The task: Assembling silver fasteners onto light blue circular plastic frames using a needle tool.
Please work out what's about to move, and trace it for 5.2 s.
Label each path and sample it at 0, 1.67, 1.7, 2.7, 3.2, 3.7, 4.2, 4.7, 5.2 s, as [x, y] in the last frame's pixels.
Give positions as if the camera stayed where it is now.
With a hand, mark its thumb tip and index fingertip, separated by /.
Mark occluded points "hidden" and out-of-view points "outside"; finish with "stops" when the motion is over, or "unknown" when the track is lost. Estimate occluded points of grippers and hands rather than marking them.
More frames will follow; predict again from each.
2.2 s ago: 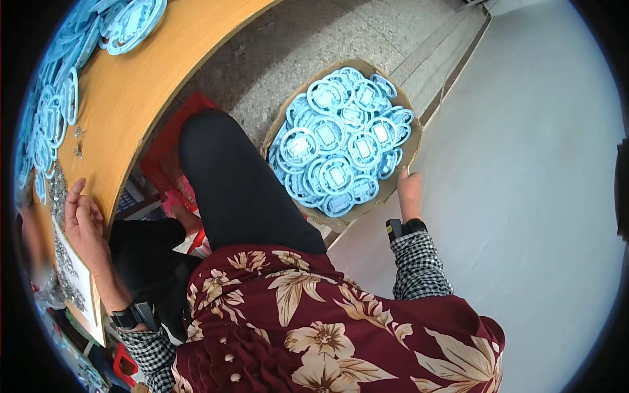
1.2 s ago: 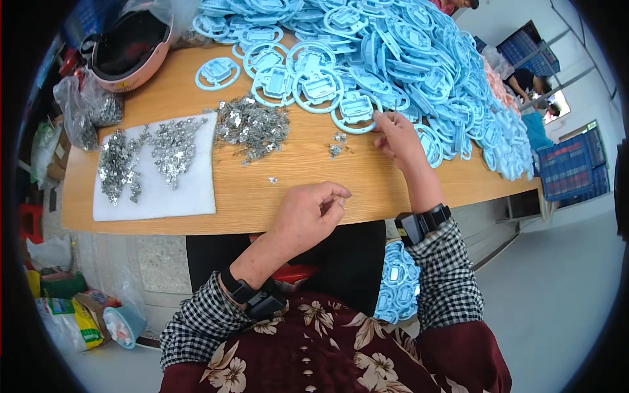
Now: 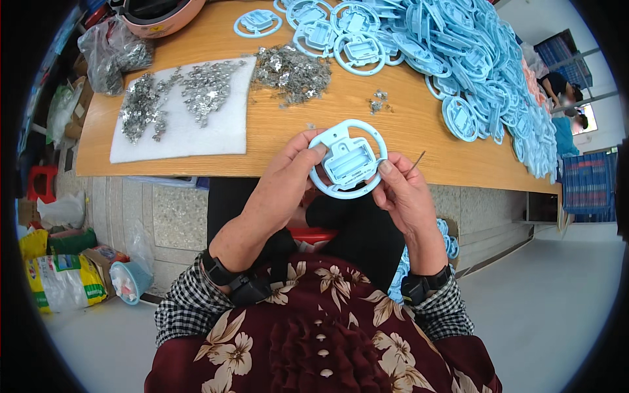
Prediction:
light blue circular plastic frame: [348, 159] [278, 191] [280, 190] [301, 194] [304, 187] [304, 193] [315, 203] [298, 186] [289, 180]
thin metal needle tool: [416, 164] [335, 113] [336, 114] [359, 135] [355, 172] [369, 175] [369, 162] [361, 166] [383, 152]
left hand: [320, 144]/[333, 137] [275, 149]/[289, 150] [279, 149]/[290, 151] [311, 158]/[311, 164] [294, 150]/[312, 150] [298, 153]/[314, 154] [308, 183]/[321, 157] [306, 166]/[323, 176] [299, 168]/[323, 177]
right hand: [386, 161]/[375, 165] [295, 138]/[306, 136] [298, 140]/[308, 138] [330, 155]/[330, 158] [329, 176]/[333, 171] [337, 172]/[340, 159] [336, 169]/[330, 183] [320, 177]/[324, 156] [343, 160]/[341, 169]

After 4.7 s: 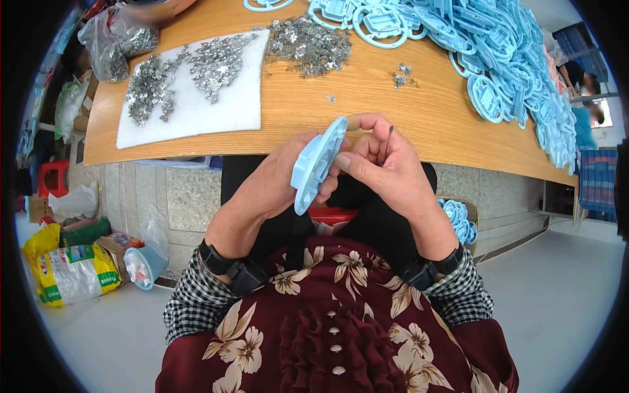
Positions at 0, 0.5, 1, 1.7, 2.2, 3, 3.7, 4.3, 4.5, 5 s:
light blue circular plastic frame: [319, 164] [310, 156] [347, 170] [314, 155] [298, 154] [288, 157] [265, 176] [257, 161] [263, 160] [278, 151]
thin metal needle tool: [387, 142] [411, 128] [416, 142] [388, 121] [350, 96] [342, 93] [253, 79] [290, 89] [306, 94] [309, 101]
left hand: [327, 142]/[345, 154] [319, 144]/[346, 154] [318, 139]/[326, 123] [281, 119]/[304, 119] [273, 114]/[295, 117] [265, 119]/[283, 113] [242, 140]/[263, 133] [236, 120]/[248, 118] [243, 119]/[255, 115] [252, 117]/[268, 105]
right hand: [343, 154]/[347, 131] [368, 136]/[365, 146] [371, 147]/[358, 152] [345, 129]/[340, 144] [340, 101]/[350, 96] [330, 98]/[335, 88] [244, 87]/[244, 80] [246, 105]/[252, 100] [274, 108]/[279, 99] [275, 124]/[281, 121]

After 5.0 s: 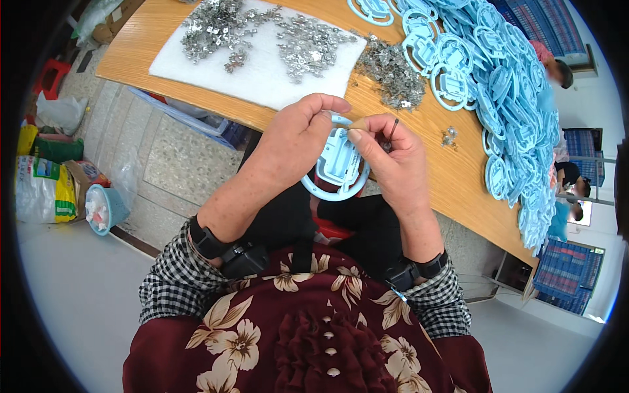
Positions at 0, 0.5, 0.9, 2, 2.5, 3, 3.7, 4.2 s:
thin metal needle tool: [392, 132] [361, 174] [352, 180] [360, 146] [353, 140] [356, 144] [358, 142] hidden
right hand: [353, 136]/[355, 134] [360, 163]/[354, 142] [361, 173]/[350, 143] [378, 162]/[370, 147] [377, 160]/[367, 144] [378, 157]/[372, 151] [377, 153]/[363, 141] [377, 147]/[370, 141]

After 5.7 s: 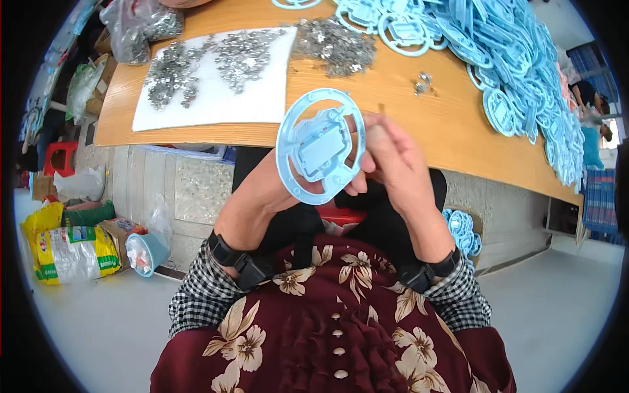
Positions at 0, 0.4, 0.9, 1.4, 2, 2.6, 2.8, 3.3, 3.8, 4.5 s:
light blue circular plastic frame: [320, 145] [367, 120] [314, 150] [298, 146] [318, 150] [288, 178] [271, 183] [253, 175] [256, 162] [317, 148]
thin metal needle tool: [381, 112] [413, 168] [363, 100] [327, 61] [350, 84] [270, 67] [204, 76] [209, 60] [269, 76] [360, 117]
small silver fastener: hidden hidden hidden hidden hidden hidden hidden [210, 80] [260, 108] hidden
left hand: [334, 138]/[362, 128] [347, 112]/[359, 101] [302, 114]/[315, 112] [280, 107]/[297, 99] [316, 111]/[319, 111] [288, 139]/[297, 138] [269, 145]/[279, 144] [238, 134]/[253, 133] [248, 119]/[254, 121] [298, 108]/[313, 105]
right hand: [365, 129]/[348, 125] [375, 151]/[392, 124] [352, 91]/[354, 83] [311, 68]/[320, 69] [335, 109]/[342, 112] [267, 74]/[267, 67] [213, 82]/[212, 73] [217, 75]/[222, 67] [269, 107]/[277, 96] [348, 133]/[350, 129]

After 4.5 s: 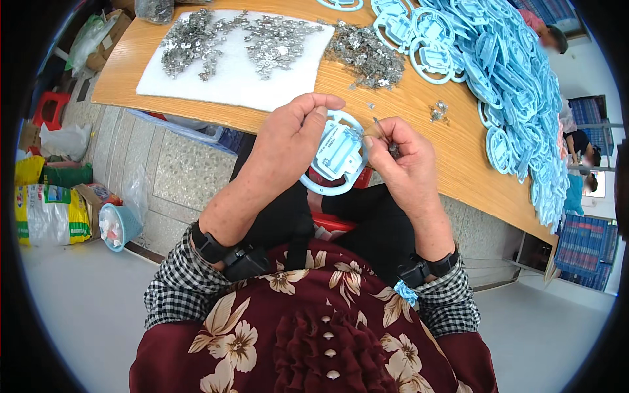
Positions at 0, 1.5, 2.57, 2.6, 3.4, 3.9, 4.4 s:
light blue circular plastic frame: [333, 153] [336, 155] [359, 185] [361, 184] [360, 151] [351, 144] [351, 146]
thin metal needle tool: [381, 132] [360, 156] [415, 144] [423, 143] [419, 125] [373, 130] [369, 128]
left hand: [324, 109]/[337, 109] [326, 113]/[332, 112] [349, 157]/[362, 137] [347, 154]/[361, 137] [346, 131]/[345, 118] [351, 125]/[341, 111] [348, 123]/[343, 115]
right hand: [367, 145]/[368, 141] [366, 165]/[353, 141] [389, 147]/[376, 156] [393, 145]/[379, 155] [417, 140]/[406, 141] [386, 148]/[382, 133] [386, 152]/[380, 136]

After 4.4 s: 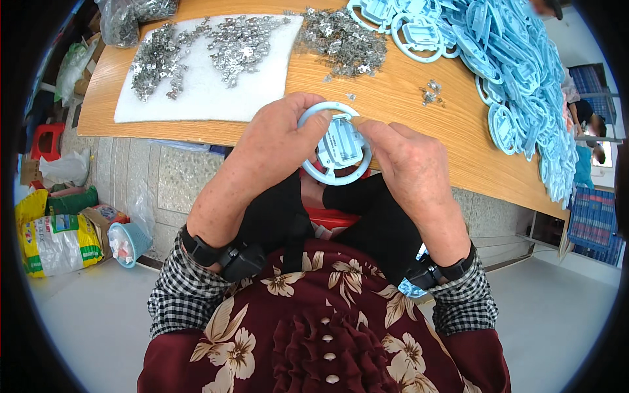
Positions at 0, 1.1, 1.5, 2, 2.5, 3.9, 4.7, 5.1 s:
light blue circular plastic frame: [418, 37] [418, 37] [418, 37] [418, 37] [418, 37] [418, 37] outside [441, 167]
thin metal needle tool: [351, 122] [334, 115] [388, 128] [360, 136] [351, 160] hidden [448, 185] [477, 178]
left hand: [328, 119]/[324, 110] [328, 118]/[323, 106] [318, 113]/[332, 106] [338, 131]/[356, 108] [349, 135]/[371, 115] [431, 152]/[423, 149] outside [448, 178]/[461, 120]
right hand: [374, 146]/[365, 129] [363, 141]/[355, 126] [393, 139]/[378, 139] [371, 158]/[369, 137] [362, 172]/[367, 146] [479, 207]/[476, 201] [447, 186]/[448, 180] [463, 175]/[447, 163]

